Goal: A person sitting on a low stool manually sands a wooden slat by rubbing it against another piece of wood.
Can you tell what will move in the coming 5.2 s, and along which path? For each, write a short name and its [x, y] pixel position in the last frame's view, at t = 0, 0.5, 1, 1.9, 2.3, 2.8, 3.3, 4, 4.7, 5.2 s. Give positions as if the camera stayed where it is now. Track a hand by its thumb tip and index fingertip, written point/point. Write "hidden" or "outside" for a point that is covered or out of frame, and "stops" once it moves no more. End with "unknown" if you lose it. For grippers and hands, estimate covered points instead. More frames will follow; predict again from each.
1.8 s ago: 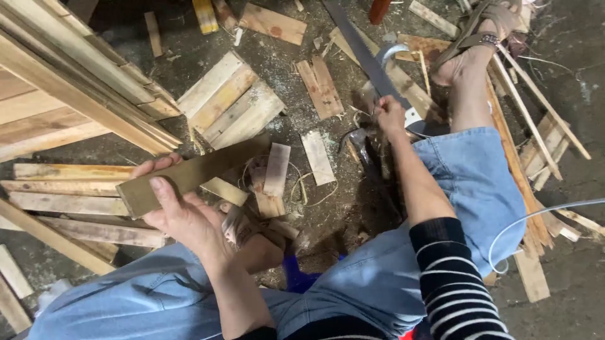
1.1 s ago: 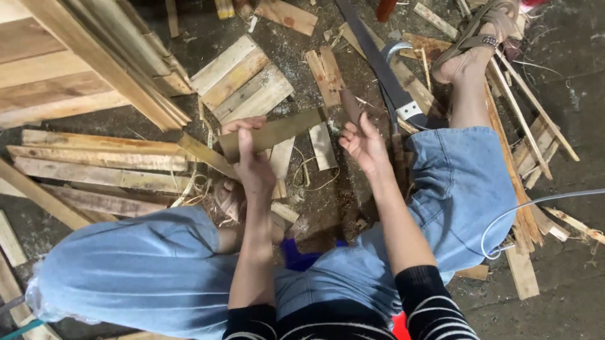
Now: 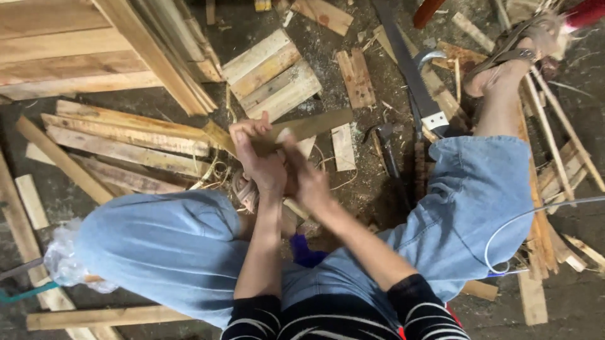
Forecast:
folded piece of sandpaper: [284, 139] [316, 120] [320, 108] [305, 116] [316, 112] [294, 122] [274, 130] [298, 118] [272, 127] [332, 108]
left hand: [236, 135]/[251, 140] [226, 141]/[246, 136] [223, 137]/[226, 137] [234, 124]/[257, 129] [239, 122]/[268, 129] [259, 116]/[277, 132] [264, 118]/[281, 137] [254, 120]/[272, 138] [255, 116]/[272, 133] [234, 121]/[257, 134]
right hand: [285, 168]/[283, 142] [314, 133]/[317, 106] [326, 131]/[320, 114] [315, 140]/[320, 113] [312, 137]/[315, 109] [293, 152]/[282, 129] [290, 152]/[273, 134] [307, 142]/[296, 124] [286, 152]/[272, 135] [337, 127]/[332, 106]

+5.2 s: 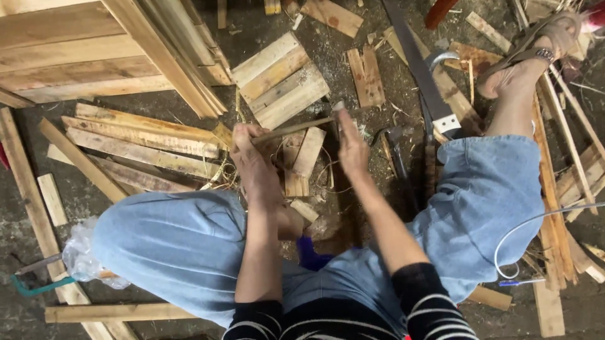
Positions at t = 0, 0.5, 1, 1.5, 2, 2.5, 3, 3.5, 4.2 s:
long brown wooden slat: [304, 126] [306, 121] [298, 119] [298, 113] [297, 115] [298, 113] [300, 113] [302, 126] [300, 135]
folded piece of sandpaper: [338, 112] [365, 113] [346, 102] [361, 101] [361, 105] [367, 100] [334, 107] [335, 120] [316, 121]
left hand: [239, 127]/[262, 140] [236, 122]/[259, 133] [224, 117]/[247, 129] [219, 118]/[241, 124] [221, 123]/[238, 129] [216, 120]/[236, 125] [216, 121]/[239, 129] [244, 121]/[253, 97] [237, 129]/[240, 92]
right hand: [343, 131]/[338, 111] [363, 123]/[366, 102] [346, 114]/[349, 89] [360, 116]/[363, 94] [353, 118]/[361, 98] [367, 112]/[369, 97] [331, 132]/[335, 106] [336, 149]/[335, 115] [320, 130]/[312, 115]

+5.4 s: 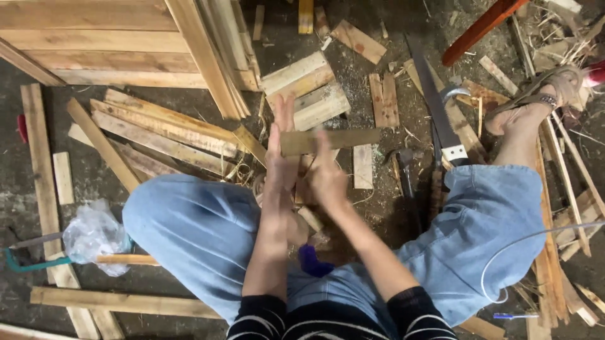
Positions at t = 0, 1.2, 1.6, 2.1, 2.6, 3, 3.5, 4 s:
long brown wooden slat: [329, 140] [325, 141] [323, 138] [324, 133] [276, 116] [253, 129] [297, 142] [295, 141]
folded piece of sandpaper: [320, 136] [358, 137] [373, 135] [365, 142] [328, 119] [332, 142] [361, 137] [344, 138]
small square panel of pale slats: [305, 93] [305, 93] [305, 93] [305, 93] [305, 93] [316, 116] [323, 128] [323, 128]
left hand: [275, 124]/[276, 93] [244, 142]/[272, 147] [245, 138]/[271, 146] [242, 135]/[269, 143] [151, 179]/[191, 178] [141, 192]/[186, 188] [211, 150]/[245, 158] [197, 152]/[234, 156]
right hand: [321, 161]/[318, 124] [355, 162]/[358, 127] [365, 152]/[376, 124] [357, 161]/[371, 133] [326, 131]/[330, 125] [329, 152]/[335, 147] [356, 163]/[364, 138] [339, 165]/[343, 135]

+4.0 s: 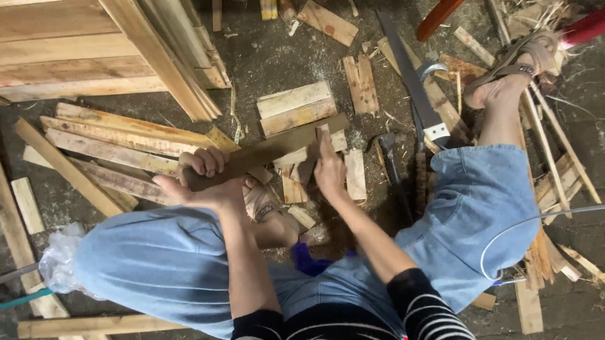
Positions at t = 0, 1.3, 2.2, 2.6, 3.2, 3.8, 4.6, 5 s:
folded piece of sandpaper: [322, 134] [327, 126] [319, 114] [310, 120] [295, 130] [272, 153] [308, 129] [311, 129]
left hand: [158, 180]/[202, 176] [155, 179]/[194, 176] [175, 178]/[216, 177] [175, 178]/[217, 179] [186, 176]/[224, 176] stops
right hand: [320, 163]/[321, 132] [326, 153]/[327, 120] [323, 138]/[321, 107] [309, 147]/[308, 110] [285, 186]/[267, 154] [290, 179]/[268, 147] [307, 148]/[300, 117] [314, 151]/[310, 119]

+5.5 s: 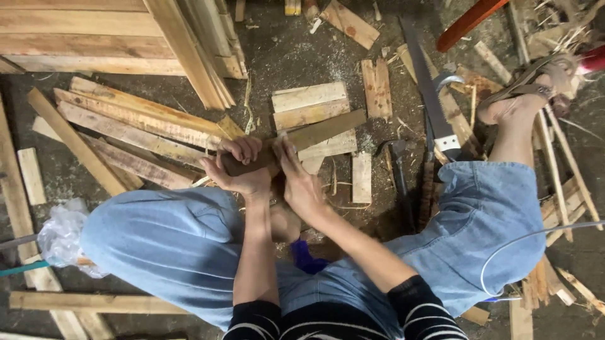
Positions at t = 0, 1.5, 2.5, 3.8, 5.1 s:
long brown wooden slat: [297, 141] [265, 149] [269, 158] [286, 153] [285, 147]
folded piece of sandpaper: [282, 143] [310, 121] [298, 132] [294, 136] [287, 127]
left hand: [202, 161]/[238, 161] [198, 157]/[210, 144] [200, 168]/[233, 115] [218, 161]/[245, 102] [224, 155]/[230, 97]
right hand: [289, 169]/[271, 143] [309, 145]/[311, 111] [295, 161]/[298, 122] [299, 168]/[290, 127] [303, 157]/[285, 120]

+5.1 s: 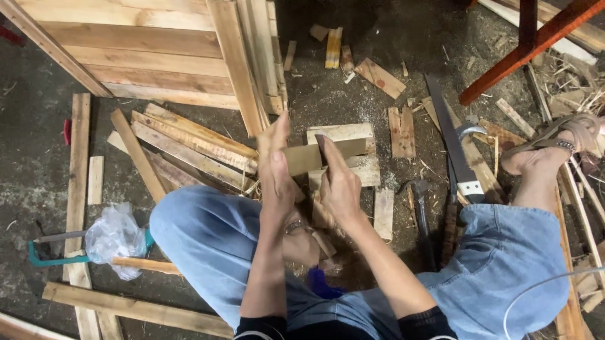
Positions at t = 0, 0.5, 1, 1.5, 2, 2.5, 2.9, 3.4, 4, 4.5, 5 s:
long brown wooden slat: [321, 156] [335, 160] [333, 162] [343, 159] [328, 160] [327, 160] [328, 160] [327, 155] [316, 151] [311, 152] [309, 150]
folded piece of sandpaper: [322, 146] [313, 159] [330, 154] [316, 153] [343, 148] [336, 151] [362, 149] [374, 146] [342, 155] [360, 143] [354, 146]
left hand: [275, 154]/[284, 114] [285, 159]/[310, 168] [270, 157]/[302, 169] [278, 160]/[306, 174] [260, 156]/[294, 165] [260, 159]/[293, 181] [252, 157]/[282, 183] [252, 153]/[282, 178] [241, 160]/[262, 166] [238, 164]/[259, 171] [233, 164]/[253, 169]
right hand: [333, 174]/[321, 140] [302, 181]/[294, 166] [337, 185]/[330, 154] [317, 191]/[314, 160] [345, 177]/[344, 150] [359, 168]/[363, 139] [355, 170]/[361, 142] [368, 163]/[373, 142] [341, 184]/[342, 148] [357, 157]/[361, 132] [348, 171]/[354, 138]

